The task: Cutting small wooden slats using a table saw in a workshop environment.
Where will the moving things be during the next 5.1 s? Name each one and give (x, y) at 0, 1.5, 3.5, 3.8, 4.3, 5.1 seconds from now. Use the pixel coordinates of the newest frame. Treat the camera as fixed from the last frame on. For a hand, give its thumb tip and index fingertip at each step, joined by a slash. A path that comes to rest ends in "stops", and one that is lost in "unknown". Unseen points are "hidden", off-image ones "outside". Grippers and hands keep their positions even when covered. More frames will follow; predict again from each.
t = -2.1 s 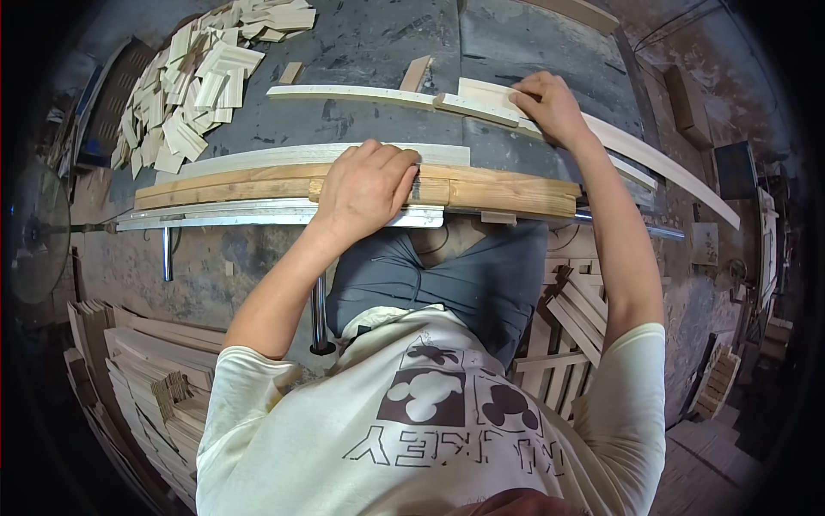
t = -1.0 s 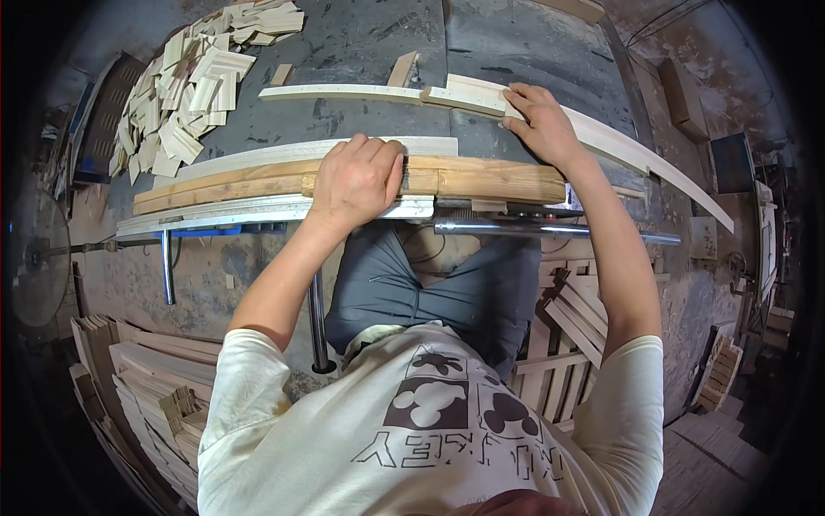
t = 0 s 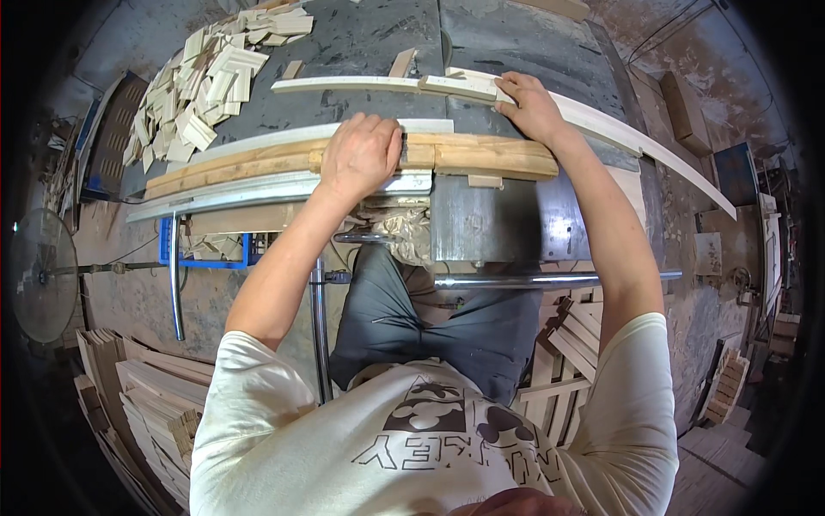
long pale wooden slat: (598, 121) (604, 141) (575, 112) (575, 105) (574, 149) (591, 141)
sliding saw table with wooden fence: (374, 151) (359, 195) (366, 137) (367, 127) (359, 187) (357, 191)
small cut wood piece: hidden hidden (421, 66) (422, 60) (434, 101) hidden
left hand: (398, 132)/(391, 134) (368, 67)/(370, 50) (401, 81)/(405, 68) (401, 74)/(405, 62) (422, 99)/(425, 87) (296, 96)/(293, 79)
right hand: (500, 105)/(498, 79) (501, 112)/(493, 101) (489, 98)/(491, 75) (488, 89)/(490, 68) (507, 139)/(507, 113) (508, 113)/(496, 103)

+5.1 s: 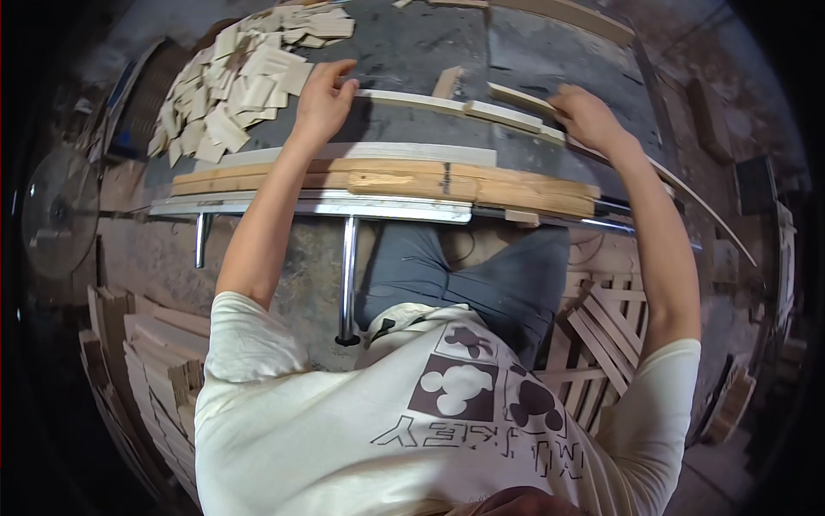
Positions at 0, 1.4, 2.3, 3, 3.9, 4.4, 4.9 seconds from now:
long pale wooden slat: (637, 156) (619, 150) (627, 164) (645, 176) (620, 149) (624, 154) (628, 148)
sliding saw table with wooden fence: (410, 178) (413, 166) (419, 166) (417, 182) (420, 180) (413, 174) (417, 143)
left hand: (355, 78)/(353, 61) (450, 103)/(460, 92) (474, 97)/(479, 90) (316, 69)/(306, 58) (459, 113)/(470, 92) (455, 107)/(466, 95) (456, 93)/(463, 83)
right hand: (561, 119)/(550, 107) (549, 133)/(553, 109) (560, 143)/(564, 119) (572, 143)/(573, 118) (525, 123)/(527, 104) (558, 140)/(564, 115) (548, 121)/(554, 98)

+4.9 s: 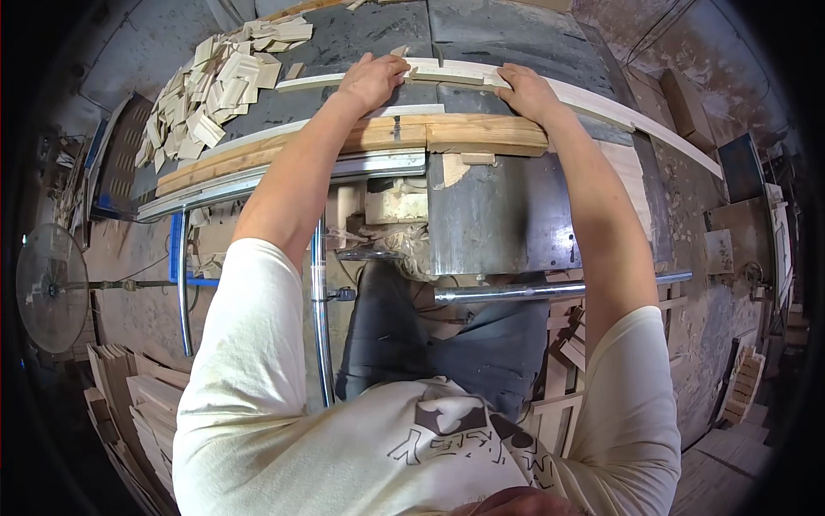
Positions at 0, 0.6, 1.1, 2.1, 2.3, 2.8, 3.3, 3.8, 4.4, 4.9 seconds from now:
long pale wooden slat: (586, 99) (586, 107) (598, 108) (567, 87) (567, 85) (575, 94) (587, 103) (581, 105) (602, 103) (575, 92)
sliding saw table with wooden fence: (369, 134) (375, 157) (369, 163) (370, 166) (366, 164) (366, 144) (373, 139) (369, 160) stops
small cut wood piece: (423, 63) (439, 72) hidden hidden hidden hidden hidden hidden hidden hidden
left hand: (399, 75)/(406, 66) (420, 73)/(423, 63) (265, 56)/(256, 52) (402, 86)/(410, 67) (398, 82)/(408, 66) (399, 80)/(408, 69) (405, 79)/(411, 69) (425, 70)/(428, 60) (301, 65)/(293, 54) (395, 87)/(395, 56)
right hand: (498, 90)/(501, 69) (513, 103)/(514, 80) (520, 102)/(520, 78) (465, 84)/(470, 71) (494, 92)/(495, 69) (499, 95)/(500, 72) (499, 94)/(501, 73) (511, 103)/(509, 79) (526, 88)/(522, 71) (486, 79)/(486, 76)

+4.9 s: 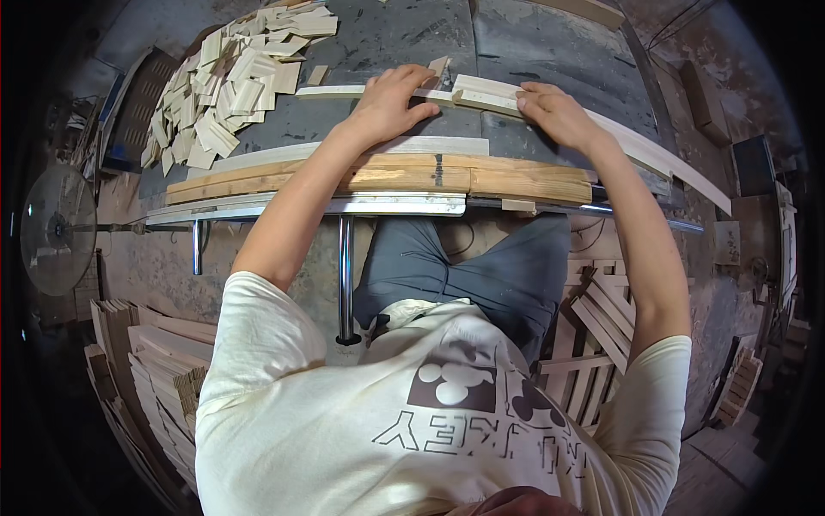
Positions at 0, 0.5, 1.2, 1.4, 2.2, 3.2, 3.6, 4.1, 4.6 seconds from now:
long pale wooden slat: (603, 126) (595, 123) (604, 117) (610, 94) (611, 139) (596, 118) (592, 119) (602, 120) (598, 95)
sliding saw table with wooden fence: (407, 173) (406, 177) (404, 141) (400, 112) (397, 173) (404, 169) (405, 171) (401, 159) (402, 114)
small cut wood piece: hidden hidden hidden (458, 43) (462, 73) hidden hidden hidden hidden
left hand: (433, 107)/(433, 73) (438, 104)/(447, 87) (435, 80)/(444, 68) (434, 56)/(442, 45) (446, 75)/(442, 62) (427, 101)/(422, 69) (440, 102)/(448, 82) (439, 95)/(445, 79) (437, 63)/(443, 51)
right hand: (521, 104)/(519, 95) (519, 118)/(522, 92) (533, 102)/(535, 77) (530, 77)/(533, 56) (548, 131)/(548, 103) (516, 100)/(514, 93) (502, 108)/(507, 90) (546, 118)/(549, 92) (529, 83)/(533, 62)

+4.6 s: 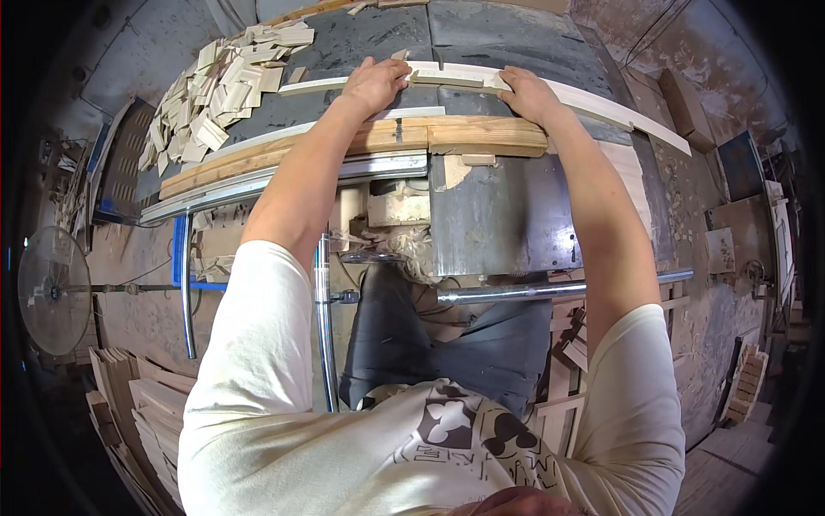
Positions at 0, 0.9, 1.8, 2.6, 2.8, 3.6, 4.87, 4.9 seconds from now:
long pale wooden slat: (572, 94) (590, 127) (568, 113) (566, 113) (566, 111) (565, 116) (558, 93) (556, 94)
sliding saw table with wooden fence: (370, 135) (366, 194) (374, 188) (368, 185) (367, 180) (369, 182) (370, 191) (370, 191)
small cut wood piece: (424, 66) (375, 49) hidden hidden hidden hidden hidden hidden
left hand: (404, 81)/(410, 68) (354, 55)/(352, 54) (394, 115)/(388, 82) (401, 111)/(408, 95) (403, 109)/(411, 94) (406, 101)/(412, 91) (379, 99)/(375, 73) (385, 103)/(381, 74)
right hand: (501, 92)/(503, 72) (528, 132)/(526, 103) (492, 105)/(493, 103) (516, 125)/(516, 99) (515, 123)/(515, 98) (516, 124)/(514, 98) (502, 93)/(498, 95) (498, 94)/(495, 96)

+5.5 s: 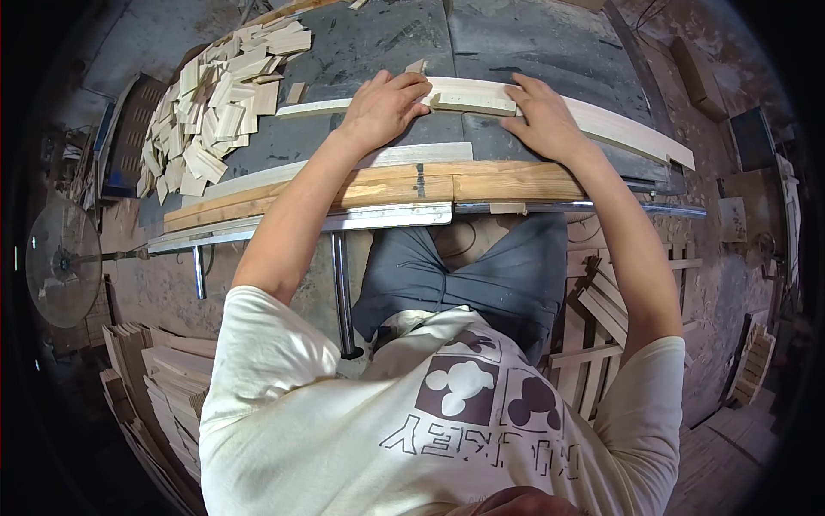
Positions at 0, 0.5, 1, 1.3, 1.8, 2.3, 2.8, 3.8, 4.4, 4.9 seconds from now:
long pale wooden slat: (567, 108) (574, 107) (580, 92) (567, 109) (585, 122) (591, 108) (560, 108) (553, 90) (549, 77) (578, 120)
sliding saw table with wooden fence: (391, 182) (385, 171) (388, 137) (388, 167) (382, 182) (386, 179) (386, 179) (384, 151) (370, 140) (390, 181)
small cut wood piece: hidden hidden (442, 61) (443, 84) (393, 42) hidden hidden hidden hidden hidden
small cut wood piece: hidden hidden hidden hidden hidden hidden hidden hidden (419, 58) (452, 82)
left hand: (425, 108)/(428, 86) (424, 103)/(426, 84) (422, 79)/(423, 61) (428, 94)/(428, 84) (377, 49)/(374, 43) (332, 87)/(329, 75) (419, 111)/(412, 75) (414, 87)/(420, 72) (406, 74)/(410, 62) (439, 85)/(438, 70)
right hand: (508, 114)/(512, 87) (522, 114)/(526, 86) (514, 89)/(517, 64) (527, 115)/(529, 88) (536, 126)/(537, 96) (541, 101)/(534, 86) (496, 101)/(499, 89) (516, 98)/(518, 74) (509, 84)/(509, 61) (540, 128)/(538, 99)

